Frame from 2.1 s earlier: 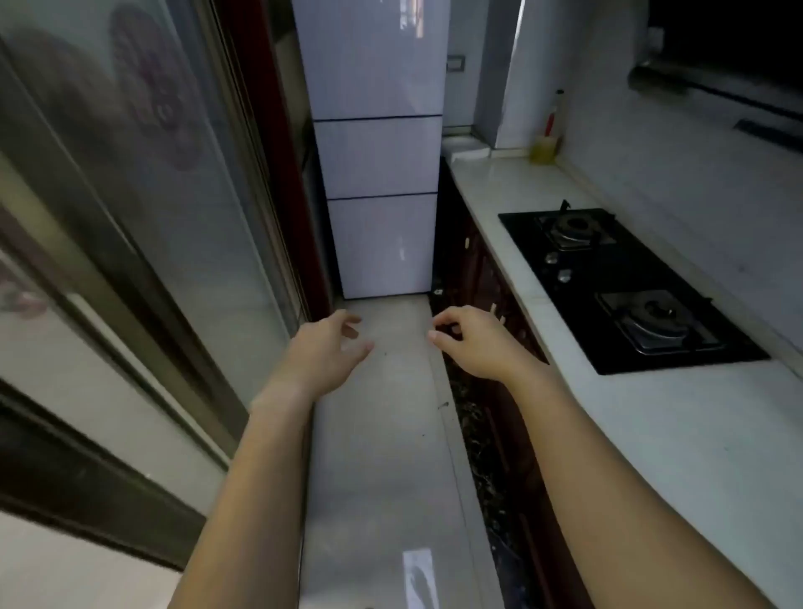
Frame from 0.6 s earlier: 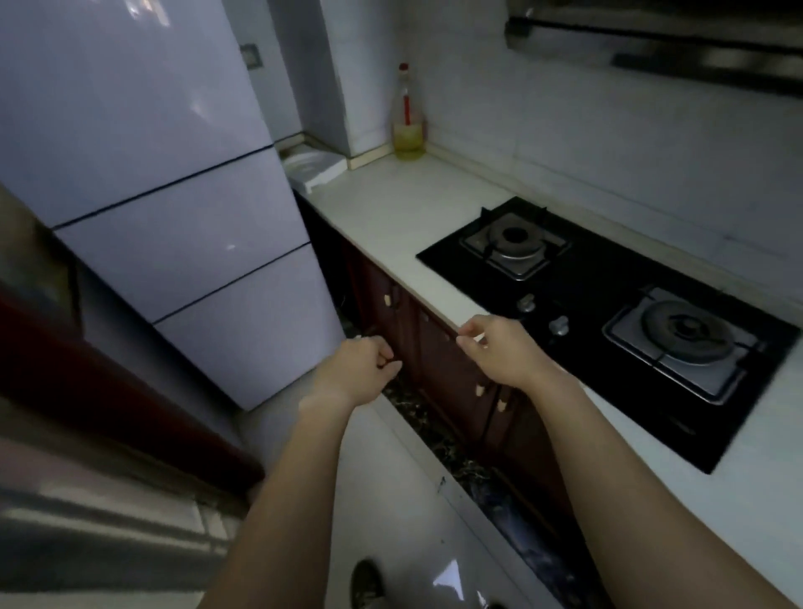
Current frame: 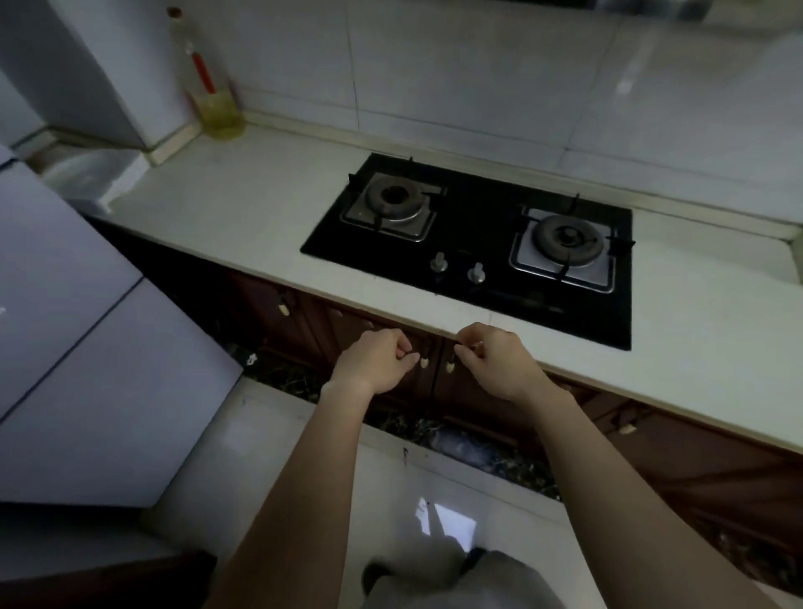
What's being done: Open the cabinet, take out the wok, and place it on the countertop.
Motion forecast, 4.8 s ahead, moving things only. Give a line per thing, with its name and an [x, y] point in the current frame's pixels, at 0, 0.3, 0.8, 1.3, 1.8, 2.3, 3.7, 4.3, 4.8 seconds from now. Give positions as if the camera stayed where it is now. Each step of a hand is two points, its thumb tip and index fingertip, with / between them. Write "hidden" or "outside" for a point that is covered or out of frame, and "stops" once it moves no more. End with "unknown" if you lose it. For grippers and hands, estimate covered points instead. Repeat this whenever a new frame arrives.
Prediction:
red wooden cabinet door with vent holes: [366, 342] [366, 342] [367, 337] [366, 344] [345, 358] [310, 370] [274, 372] [267, 369] [265, 371]
left hand: [418, 352]/[409, 350] [414, 358]/[404, 347] [430, 356]/[428, 353] [410, 382]/[415, 385] [368, 423]/[361, 414] [318, 438]/[308, 422] [197, 440]/[179, 430] [184, 432]/[168, 420] [182, 432]/[170, 420]
right hand: [460, 346]/[460, 344] [443, 357]/[446, 346] [433, 361]/[434, 346] [420, 378]/[422, 362] [372, 425]/[371, 409] [335, 445]/[328, 427] [251, 438]/[223, 424] [244, 431]/[210, 417] [251, 424]/[217, 411]

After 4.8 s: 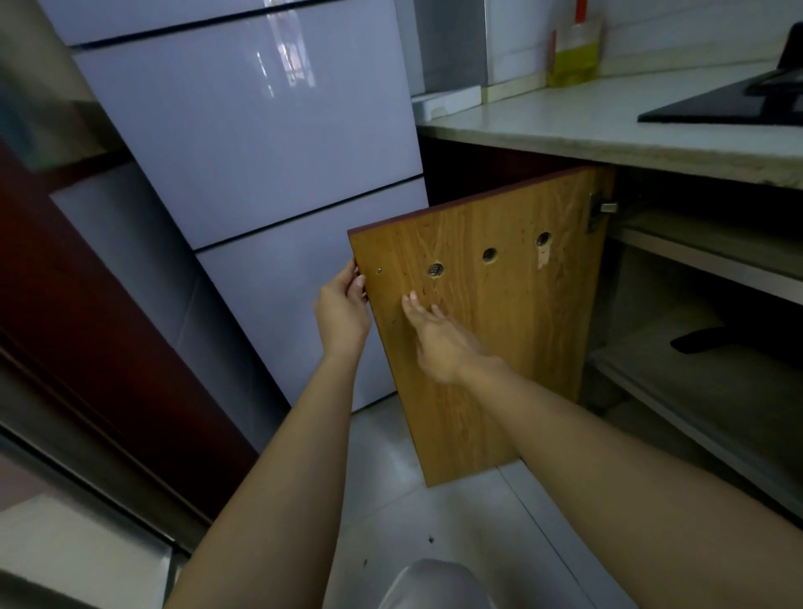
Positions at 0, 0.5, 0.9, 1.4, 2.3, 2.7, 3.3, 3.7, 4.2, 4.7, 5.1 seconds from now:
red wooden cabinet door with vent holes: [483, 316] [467, 322] stops
black wok with long handle: [755, 324] [755, 324] [755, 324] outside outside outside outside [793, 234] outside hidden hidden
left hand: [355, 280]/[354, 262] [407, 296]/[398, 286] [630, 337]/[633, 330] [691, 350]/[688, 334] [731, 481]/[700, 440] [704, 497]/[688, 485] [710, 562]/[701, 555] [656, 560]/[624, 544] outside unknown
right hand: [432, 344]/[405, 294] [529, 340]/[522, 314] [706, 350]/[693, 340] [773, 416]/[777, 418] [708, 411]/[687, 416] [697, 430]/[707, 440] [674, 477]/[701, 480] [614, 443]/[670, 440] [577, 422]/[722, 421] unknown

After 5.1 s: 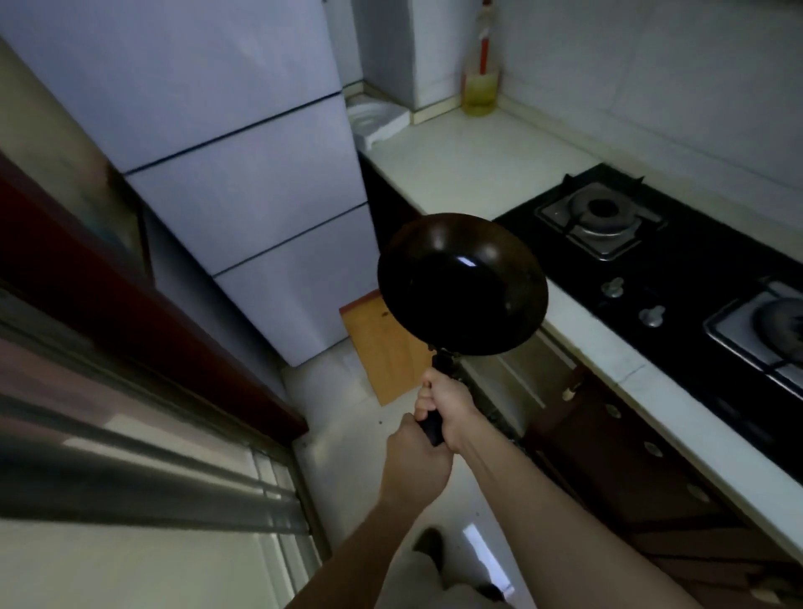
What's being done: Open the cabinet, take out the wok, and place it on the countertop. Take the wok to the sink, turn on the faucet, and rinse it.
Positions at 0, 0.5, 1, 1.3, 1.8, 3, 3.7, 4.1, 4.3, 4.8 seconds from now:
black wok with long handle: [462, 284] [649, 256] outside outside outside outside outside outside outside outside
left hand: [439, 434]/[433, 433] [562, 422]/[558, 413] [730, 575]/[728, 555] outside outside outside outside outside outside outside
right hand: [421, 386]/[436, 387] [556, 356]/[563, 360] [759, 493]/[783, 514] outside outside outside outside outside outside outside

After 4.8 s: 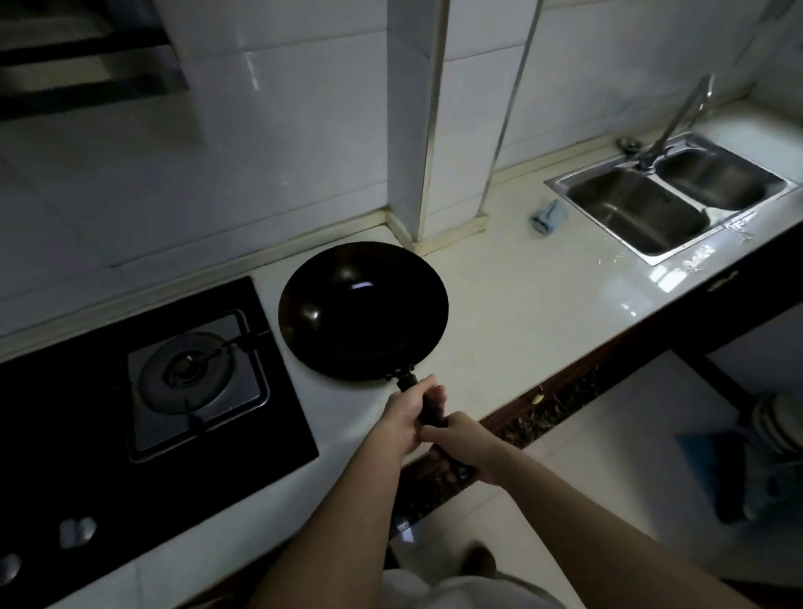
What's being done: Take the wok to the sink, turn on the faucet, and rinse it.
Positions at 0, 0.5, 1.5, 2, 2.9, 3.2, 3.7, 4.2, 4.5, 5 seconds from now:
black wok with long handle: [364, 311] [383, 298] [632, 254] [716, 209] [683, 193] [668, 187] [654, 199] [646, 209] [640, 213] [639, 212]
left hand: [437, 381]/[443, 393] [454, 382]/[444, 392] [676, 349]/[679, 346] [742, 295]/[741, 288] [731, 249]/[743, 241] [726, 229]/[733, 223] [710, 219]/[719, 212] [701, 221]/[722, 219] [702, 220]/[703, 231] [708, 220]/[718, 229]
right hand: [421, 436]/[424, 451] [451, 438]/[453, 448] [693, 389]/[708, 394] [742, 315]/[753, 318] [756, 260]/[763, 262] [744, 235]/[747, 239] [730, 223]/[734, 228] [720, 227]/[722, 234] [720, 225]/[724, 234] [722, 226]/[737, 229]

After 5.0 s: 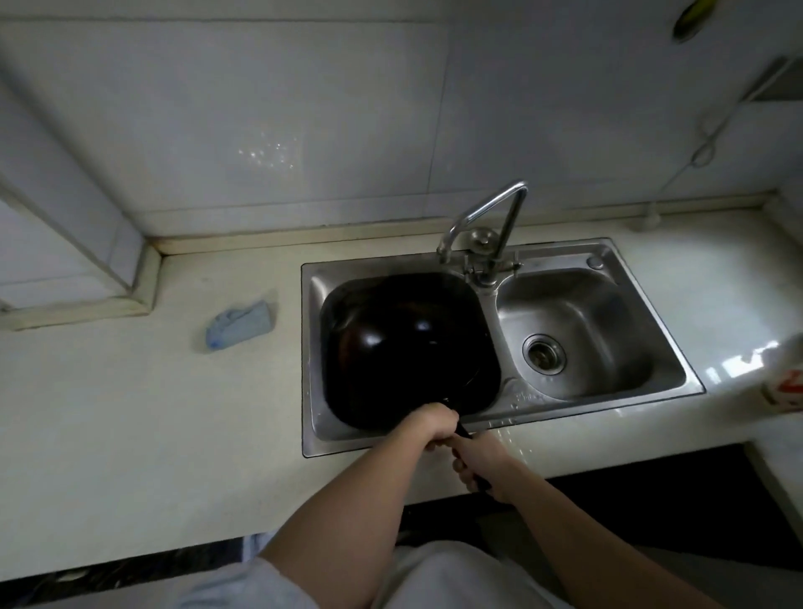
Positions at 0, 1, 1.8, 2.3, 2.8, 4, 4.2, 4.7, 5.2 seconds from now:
chrome faucet spout: [487, 206] [487, 206] [495, 194] [485, 193] [484, 194] [497, 197] stops
left hand: [448, 412]/[442, 437] [468, 352]/[462, 373] [516, 189]/[477, 217] [506, 186]/[471, 217] [505, 186]/[470, 216] [516, 188]/[490, 220] [519, 194]/[500, 228] stops
right hand: [439, 437]/[453, 454] [508, 329]/[505, 341] [514, 267]/[514, 274] [510, 266]/[508, 275] [513, 268]/[506, 272] [514, 265]/[506, 265] [514, 262]/[504, 263] [515, 267]/[505, 258] [513, 268]/[505, 261]

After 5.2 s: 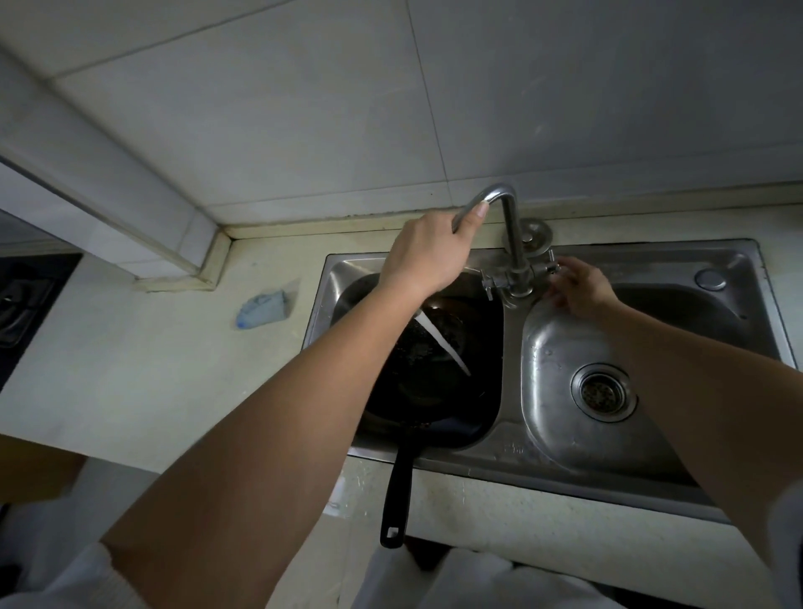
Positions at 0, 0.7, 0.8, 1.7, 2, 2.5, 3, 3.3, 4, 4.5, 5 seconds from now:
black wok with long handle: [427, 364] [427, 364] [427, 364] [427, 364] [427, 364] [427, 364] [402, 368] [405, 364] [407, 362] [405, 362] [391, 356]
chrome faucet spout: [469, 208] [453, 195] [454, 197] [457, 207] [455, 203] [449, 213] [440, 217] stops
chrome cross-shaped tap knob: [552, 265] [556, 277] [556, 276] [554, 272] [554, 275] [543, 280] stops
left hand: [482, 201]/[448, 248] [470, 191]/[429, 226] [472, 195]/[430, 231] [471, 201]/[437, 241] [470, 194]/[432, 234] [414, 241]/[411, 216] [391, 425]/[388, 434] [390, 436]/[385, 463] [428, 476]/[437, 502] [431, 496]/[401, 510] [424, 485]/[398, 506]
right hand: [553, 279]/[548, 267] [546, 291]/[556, 272] [550, 290]/[559, 270] [552, 289]/[552, 267] [543, 286]/[549, 274] [423, 399]/[434, 429] [387, 473]/[386, 490] [388, 476]/[388, 490] [396, 534]/[396, 523] [397, 540]/[401, 532] [393, 529]/[401, 520]

